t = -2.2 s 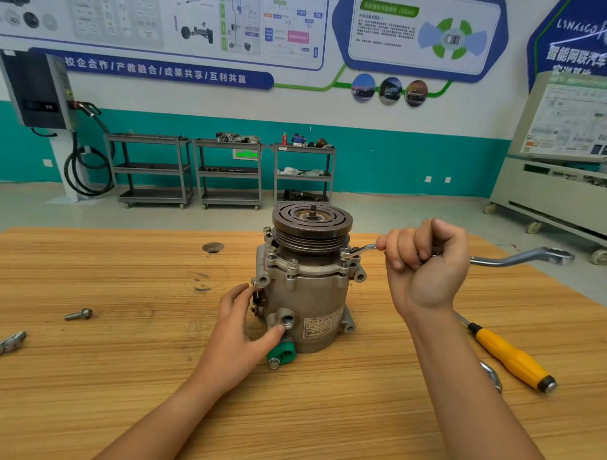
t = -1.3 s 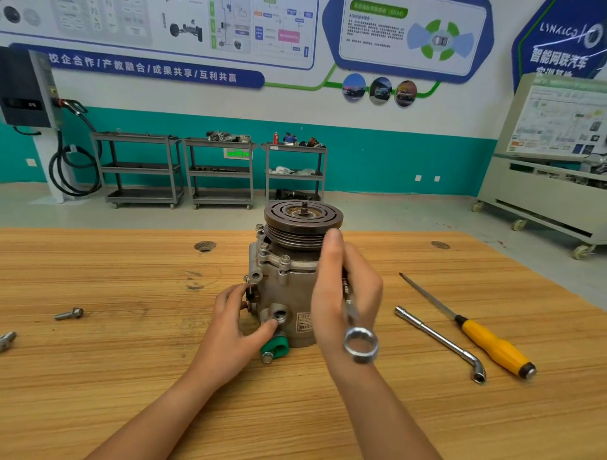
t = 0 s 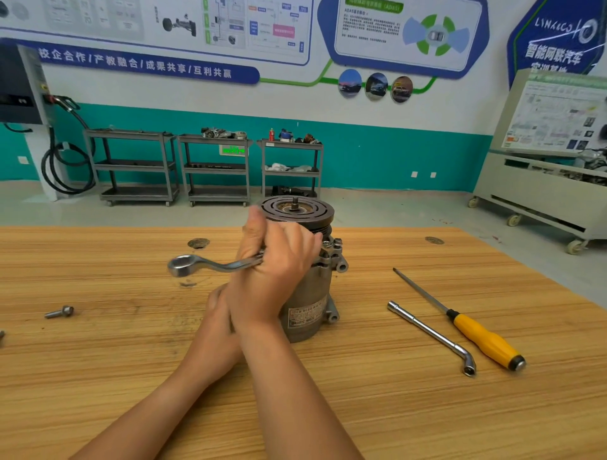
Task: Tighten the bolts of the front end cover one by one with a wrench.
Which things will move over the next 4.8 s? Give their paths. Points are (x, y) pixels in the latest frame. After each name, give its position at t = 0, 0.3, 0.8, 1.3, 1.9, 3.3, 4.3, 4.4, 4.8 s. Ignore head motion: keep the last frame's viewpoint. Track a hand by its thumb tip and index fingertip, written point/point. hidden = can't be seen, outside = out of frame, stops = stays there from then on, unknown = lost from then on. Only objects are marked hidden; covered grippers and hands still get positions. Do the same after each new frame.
silver offset ring wrench: (266, 257) (446, 222) (398, 216) (413, 255) (433, 262) (269, 274) (403, 227) (406, 226) (414, 242)
left hand: (265, 319)/(248, 304) (267, 312)/(242, 269) (266, 312)/(240, 269) (266, 312)/(240, 270) (267, 313)/(239, 271) (265, 317)/(259, 274) (267, 312)/(240, 269) stops
right hand: (264, 209)/(249, 242) (471, 171)/(421, 205) (394, 199)/(392, 205) (412, 231)/(400, 237) (442, 221)/(403, 234) (255, 236)/(251, 257) (407, 205)/(400, 214) (411, 205)/(405, 214) (420, 213)/(410, 227)

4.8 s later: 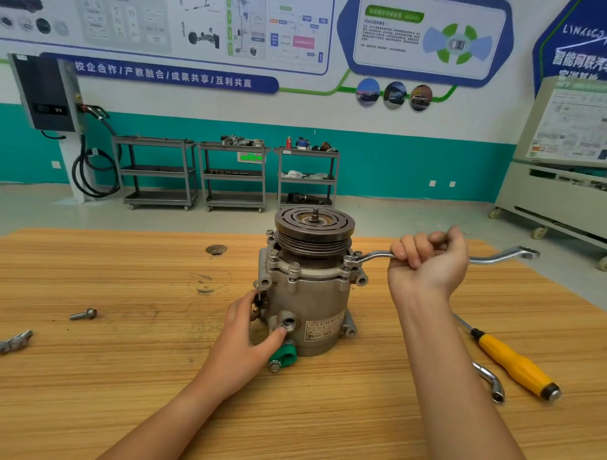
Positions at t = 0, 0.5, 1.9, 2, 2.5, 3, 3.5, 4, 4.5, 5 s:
silver offset ring wrench: (439, 257) (392, 316) (439, 253) (447, 272) (275, 277) (472, 217) (424, 239) (426, 230) (438, 263) (301, 304)
left hand: (284, 323)/(257, 278) (285, 324)/(257, 278) (284, 323)/(257, 277) (285, 322)/(257, 277) (282, 330)/(275, 291) (284, 323)/(259, 277) (285, 323)/(257, 278) (284, 324)/(258, 278) (284, 324)/(260, 278) (290, 324)/(273, 289)
right hand: (446, 227)/(436, 241) (390, 271)/(351, 287) (442, 223)/(421, 222) (444, 232)/(420, 234) (262, 248)/(261, 267) (512, 171)/(468, 189) (429, 217)/(423, 221) (440, 204)/(419, 211) (452, 236)/(429, 241) (282, 266)/(275, 267)

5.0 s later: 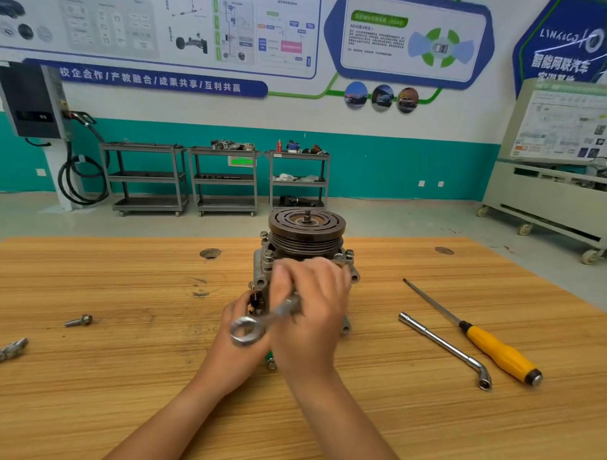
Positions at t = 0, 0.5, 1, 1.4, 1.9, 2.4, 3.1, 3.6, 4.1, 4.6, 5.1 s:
silver offset ring wrench: (296, 301) (456, 224) (401, 230) (413, 244) (275, 281) (432, 231) (395, 235) (406, 238) (430, 260) (265, 275) (436, 225)
left hand: (285, 322)/(268, 290) (280, 322)/(254, 278) (280, 322)/(253, 279) (280, 323)/(253, 278) (278, 328)/(268, 287) (281, 322)/(255, 279) (280, 323)/(254, 279) (281, 323)/(253, 279) (280, 322)/(253, 279) (273, 335)/(270, 298) (281, 322)/(253, 278)
right hand: (277, 265)/(270, 267) (469, 189)/(448, 224) (404, 208)/(411, 227) (415, 217)/(420, 242) (253, 237)/(267, 280) (442, 200)/(440, 228) (393, 211)/(397, 228) (407, 217)/(415, 232) (430, 224)/(426, 256) (244, 242)/(256, 276) (446, 194)/(441, 219)

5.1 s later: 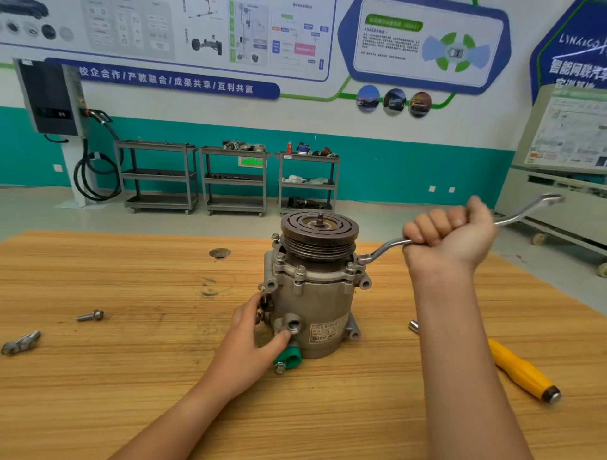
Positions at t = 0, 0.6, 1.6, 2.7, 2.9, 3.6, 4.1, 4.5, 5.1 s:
silver offset ring wrench: (453, 232) (415, 247) (497, 240) (308, 312) (303, 287) (410, 235) (434, 264) (282, 290) (440, 245)
left hand: (290, 325)/(263, 280) (289, 326)/(263, 280) (290, 327)/(263, 281) (290, 332)/(276, 296) (285, 333)/(272, 293) (289, 328)/(263, 281) (289, 328)/(263, 280) (291, 335)/(280, 301) (290, 327)/(264, 280)
right hand: (465, 201)/(460, 227) (416, 223)/(431, 241) (518, 186)/(489, 240) (289, 253)/(295, 303) (285, 231)/(289, 283) (413, 212)/(424, 229) (440, 232)/(444, 258) (250, 258)/(270, 298) (449, 223)/(449, 241)

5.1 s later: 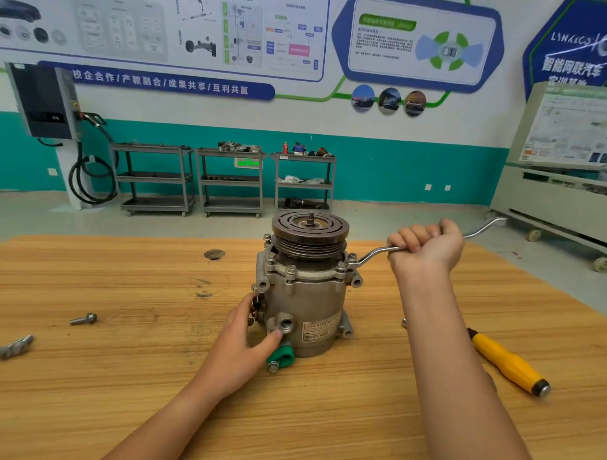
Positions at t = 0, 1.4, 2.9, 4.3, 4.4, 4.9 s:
silver offset ring wrench: (429, 243) (455, 226) (441, 235) (284, 290) (420, 265) (428, 251)
left hand: (283, 326)/(257, 280) (283, 327)/(258, 281) (283, 330)/(259, 282) (278, 336)/(273, 300) (282, 330)/(263, 284) (282, 329)/(258, 282)
right hand: (437, 220)/(437, 238) (485, 182)/(462, 212) (436, 188)/(412, 244) (260, 239)/(270, 294) (394, 200)/(364, 265) (443, 222)/(442, 253)

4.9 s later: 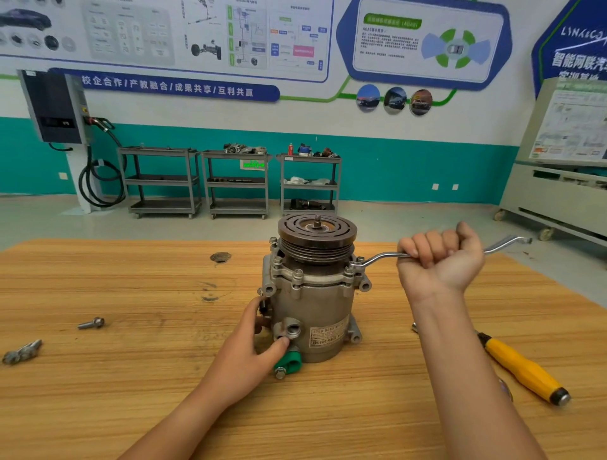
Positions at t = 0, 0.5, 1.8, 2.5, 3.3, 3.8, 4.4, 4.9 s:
silver offset ring wrench: (440, 254) (358, 339) (440, 305) (455, 246) (270, 290) (499, 220) (433, 249) (446, 301)
left hand: (289, 333)/(264, 286) (291, 337)/(268, 291) (289, 336)/(266, 289) (289, 336)/(262, 286) (281, 346)/(282, 320) (288, 337)/(264, 286) stops
right hand: (455, 223)/(455, 256) (327, 287)/(329, 329) (441, 259)/(429, 303) (465, 209)/(464, 252) (251, 260)/(264, 291) (511, 185)/(518, 231) (443, 227)/(446, 252) (414, 280)/(437, 309)

